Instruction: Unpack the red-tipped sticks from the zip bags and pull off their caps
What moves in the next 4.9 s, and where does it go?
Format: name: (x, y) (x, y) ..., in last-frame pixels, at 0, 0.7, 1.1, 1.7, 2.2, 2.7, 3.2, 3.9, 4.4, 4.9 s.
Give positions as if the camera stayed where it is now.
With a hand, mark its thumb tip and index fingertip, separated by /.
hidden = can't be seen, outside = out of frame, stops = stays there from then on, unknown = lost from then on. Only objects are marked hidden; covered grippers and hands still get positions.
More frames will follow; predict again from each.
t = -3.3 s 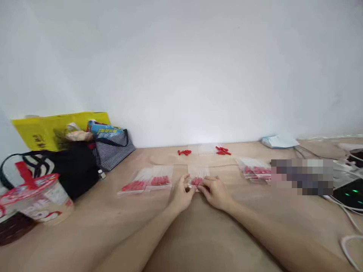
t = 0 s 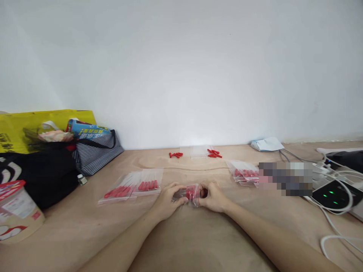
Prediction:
pair of red-tipped sticks: (196, 193) (200, 190) (207, 189) (217, 189) (226, 171) (217, 176) (212, 177) stops
pair of red-tipped sticks: hidden hidden hidden hidden hidden hidden hidden (201, 191) (204, 193) (230, 161)
left hand: (187, 199)/(190, 190) (185, 201)/(188, 188) (184, 201)/(187, 189) (184, 201)/(185, 188) (180, 201)/(181, 191) (180, 201)/(182, 191) (179, 194)/(184, 189) stops
right hand: (196, 202)/(199, 199) (200, 201)/(202, 188) (205, 194)/(209, 189) (213, 188)/(214, 185) (224, 168)/(222, 167) (217, 187)/(211, 187) (206, 194)/(204, 194) (198, 200)/(199, 196) (205, 197)/(201, 195) (227, 162)/(230, 162)

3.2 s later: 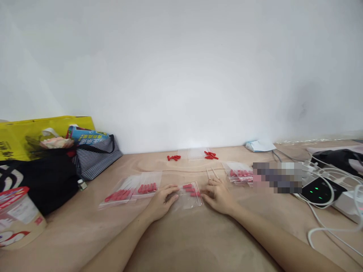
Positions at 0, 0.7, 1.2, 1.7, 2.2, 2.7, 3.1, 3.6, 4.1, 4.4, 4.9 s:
pair of red-tipped sticks: hidden (196, 191) (199, 193) (223, 163) (217, 174) (214, 176) (212, 176) (212, 180) stops
single red-tipped stick: hidden hidden hidden (186, 188) (186, 188) (186, 188) (186, 188) (186, 188) (188, 192) (192, 197) (191, 195)
right hand: (203, 195)/(201, 195) (195, 201)/(196, 197) (202, 198)/(199, 195) (222, 164)/(224, 163) (213, 181)/(207, 180) (209, 186)/(208, 187) (211, 186)/(208, 188) (205, 191)/(205, 191) (195, 191)/(195, 194) (193, 198)/(193, 192) (196, 195)/(197, 194)

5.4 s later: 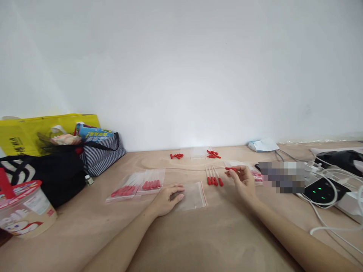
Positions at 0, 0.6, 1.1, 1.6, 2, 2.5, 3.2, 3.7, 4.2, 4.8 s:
clear zip bag: (190, 196) (190, 196) (185, 202) (153, 190) (128, 180) (123, 184) stops
clear zip bag: (152, 181) (152, 181) (152, 181) (152, 181) (152, 181) (160, 179) (188, 184) stops
single red-tipped stick: (229, 169) (221, 178) stops
left hand: (182, 195)/(186, 191) (182, 193)/(186, 189) (179, 197)/(176, 193) unknown
right hand: (231, 171)/(233, 170) (221, 185)/(218, 179) (225, 187)/(218, 180) (222, 185)/(217, 180) (222, 186)/(217, 183) (219, 190)/(214, 189) (195, 195)/(193, 193) (196, 195)/(197, 197) (196, 194)/(197, 197) (194, 193)/(192, 195)

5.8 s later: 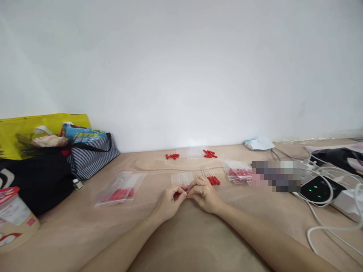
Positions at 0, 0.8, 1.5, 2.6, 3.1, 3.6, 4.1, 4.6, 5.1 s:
clear zip bag: (183, 186) (173, 189) (174, 198) (175, 196) (175, 196) (177, 196) (177, 195) (175, 193) (175, 193)
small bunch of red-tipped sticks: hidden hidden (177, 201) (179, 198) (181, 197) (190, 196) (193, 195) (221, 166) (221, 174)
left hand: (185, 193)/(187, 198) (181, 194)/(183, 198) (179, 208)/(180, 188) (178, 204)/(180, 189) (179, 205)/(180, 189) (178, 202)/(181, 192) (176, 200)/(179, 191) (173, 197)/(175, 189) (174, 196)/(175, 189)
right hand: (188, 195)/(188, 198) (188, 196)/(187, 197) (184, 211)/(183, 194) (184, 207)/(182, 198) (184, 205)/(184, 199) (192, 203)/(190, 199) (191, 200)/(188, 196) (215, 168)/(216, 167) (219, 174)/(216, 175)

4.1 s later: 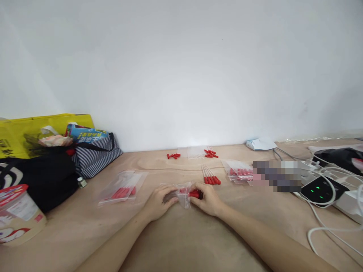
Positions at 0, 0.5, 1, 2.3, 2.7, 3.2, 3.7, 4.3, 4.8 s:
small bunch of red-tipped sticks: (193, 194) (222, 166) (222, 174) (221, 176) stops
pair of red-tipped sticks: hidden (179, 189) (180, 189) (180, 189) (180, 189) (183, 191) (187, 193) (202, 185) (218, 174)
right hand: (192, 199)/(189, 195) (216, 168)/(217, 167) (219, 174)/(216, 174) (220, 176)/(218, 177) (218, 176)/(219, 179) (205, 188)/(202, 191) (191, 199)/(194, 195) (204, 185)/(203, 183) (218, 176)/(210, 174)

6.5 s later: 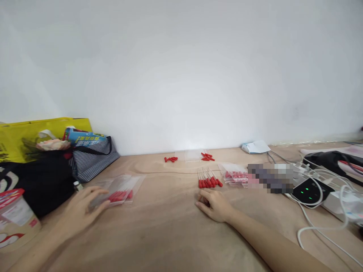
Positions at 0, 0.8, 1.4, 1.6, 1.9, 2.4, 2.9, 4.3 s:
clear zip bag: (115, 193) (172, 192) (181, 191) (183, 191) (184, 189) (185, 188) (186, 189) (179, 189)
left hand: (108, 199)/(107, 192) (179, 202)/(181, 205) (178, 206)/(181, 211) (181, 205)/(182, 210) (181, 205)/(182, 208) (183, 203)/(184, 205) (187, 206)/(188, 202) (184, 200)/(187, 205)
right hand: (199, 204)/(201, 203) (199, 204)/(201, 203) (193, 210)/(190, 204) (191, 208)/(189, 205) (192, 202)/(191, 204) (192, 198)/(192, 203) (191, 199)/(192, 204) (191, 201)/(192, 200)

